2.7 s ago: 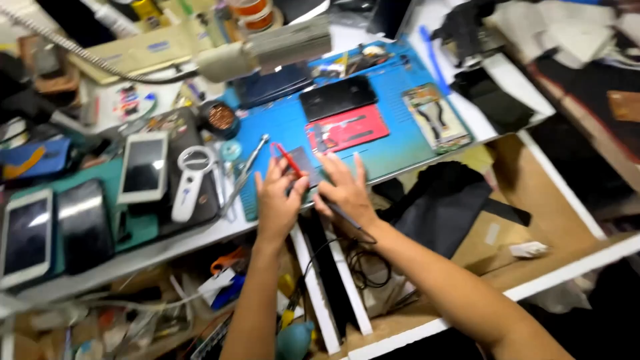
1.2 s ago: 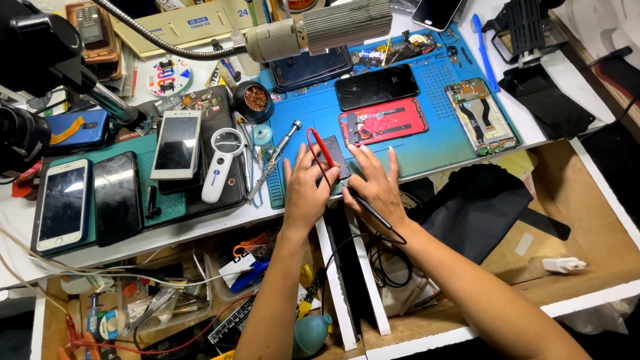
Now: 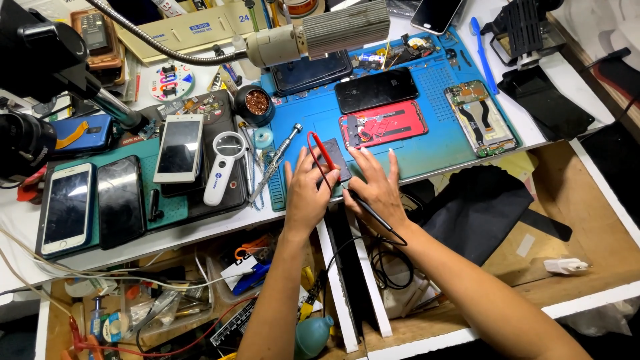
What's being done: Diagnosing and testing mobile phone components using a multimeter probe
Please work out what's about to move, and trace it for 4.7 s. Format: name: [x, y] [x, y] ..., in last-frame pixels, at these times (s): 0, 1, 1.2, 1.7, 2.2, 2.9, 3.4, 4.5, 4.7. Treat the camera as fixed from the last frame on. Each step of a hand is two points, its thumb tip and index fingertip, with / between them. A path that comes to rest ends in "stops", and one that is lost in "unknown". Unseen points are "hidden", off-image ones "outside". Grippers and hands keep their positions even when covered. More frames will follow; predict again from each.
red multimeter probe: [323, 152] [323, 152] [323, 152] [312, 146] [291, 160] stops
black multimeter probe: [370, 210] [370, 210] [370, 210] [381, 199] [300, 178] [297, 186] [301, 189] stops
dark smartphone with photo wallpaper: outside outside outside outside outside outside outside outside [545, 231]
right hand: [342, 187]/[351, 189] [342, 187]/[351, 188] [342, 188]/[352, 188] [353, 187]/[365, 190] [308, 227]/[329, 216] [479, 241]/[471, 259] unknown

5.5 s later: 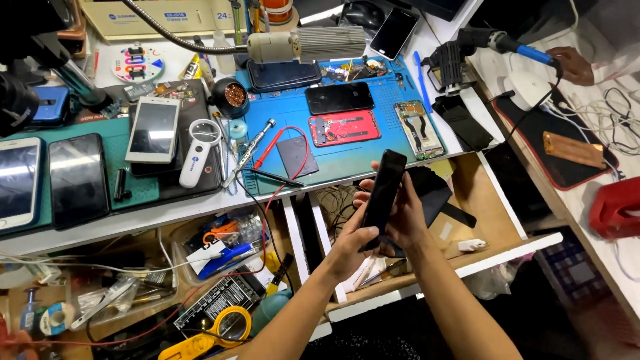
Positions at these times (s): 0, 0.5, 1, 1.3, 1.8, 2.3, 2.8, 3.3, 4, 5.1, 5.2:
dark smartphone with photo wallpaper: [383, 198] [385, 196] [362, 198] [362, 200] [362, 201] [364, 195] [356, 213] [330, 228] [333, 228] [328, 230] [328, 230]
left hand: [375, 229]/[385, 199] [385, 229]/[382, 193] [356, 203]/[350, 187] [359, 207]/[338, 196] [358, 206]/[336, 195] [353, 204]/[349, 186] [302, 196]/[348, 192] [292, 198]/[338, 191] [292, 198]/[338, 190] [285, 200]/[328, 187] [284, 203]/[327, 189]
right hand: [405, 171]/[373, 165] [403, 180]/[375, 170] [386, 197]/[344, 192] [386, 199]/[348, 196] [387, 200]/[347, 199] [390, 199]/[356, 204] [387, 210]/[349, 219] [360, 217]/[332, 239] [365, 214]/[332, 240] [357, 220]/[329, 234] [356, 219]/[326, 235]

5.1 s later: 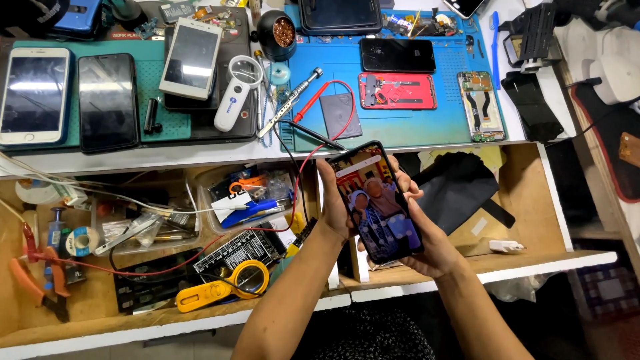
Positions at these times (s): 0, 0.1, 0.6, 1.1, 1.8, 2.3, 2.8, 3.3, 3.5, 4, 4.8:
dark smartphone with photo wallpaper: [375, 203] [375, 203] [376, 206] [376, 207] [377, 205] [381, 203] [378, 200] [367, 198] [365, 199] [373, 195] [364, 195]
left hand: [333, 163]/[384, 157] [332, 166]/[382, 158] [326, 172]/[375, 162] [324, 173]/[372, 160] [318, 172]/[365, 157] [319, 171]/[365, 155] [317, 175]/[362, 156] [314, 172]/[357, 151] [311, 170]/[353, 149] [311, 171]/[352, 149] [304, 172]/[342, 146]
right hand: [410, 199]/[373, 208] [410, 197]/[369, 208] [413, 203]/[373, 212] [414, 197]/[370, 215] [414, 196]/[370, 210] [419, 196]/[377, 192] [414, 200]/[396, 181] [402, 209]/[395, 180] [401, 210]/[394, 184] [410, 206]/[407, 179] [401, 204]/[394, 184]

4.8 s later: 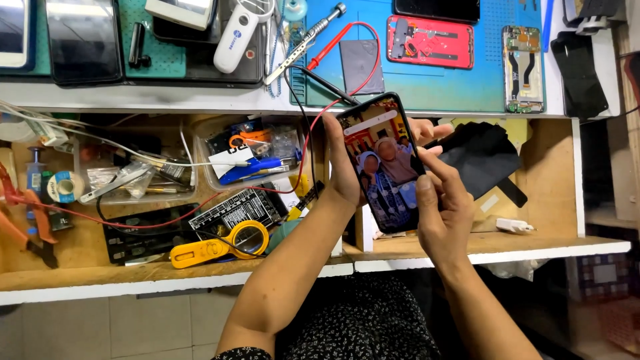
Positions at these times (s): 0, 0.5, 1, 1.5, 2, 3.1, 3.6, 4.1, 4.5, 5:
dark smartphone with photo wallpaper: [385, 163] [384, 163] [383, 165] [383, 164] [382, 166] [407, 169] [472, 127] [472, 124] [431, 153] [396, 178]
left hand: [317, 131]/[365, 103] [320, 129]/[361, 111] [325, 142]/[359, 115] [326, 138]/[365, 111] [324, 135]/[370, 111] [377, 114]/[378, 115] [430, 179]/[438, 108] [434, 173]/[438, 108] [363, 116]/[429, 121] [345, 108]/[433, 109]
right hand: [426, 177]/[421, 153] [427, 178]/[421, 153] [426, 180]/[420, 155] [426, 180]/[420, 155] [426, 178]/[419, 155] [440, 159]/[402, 155] [511, 133]/[468, 115] [512, 129]/[463, 116] [474, 152]/[425, 143] [425, 163]/[377, 169]

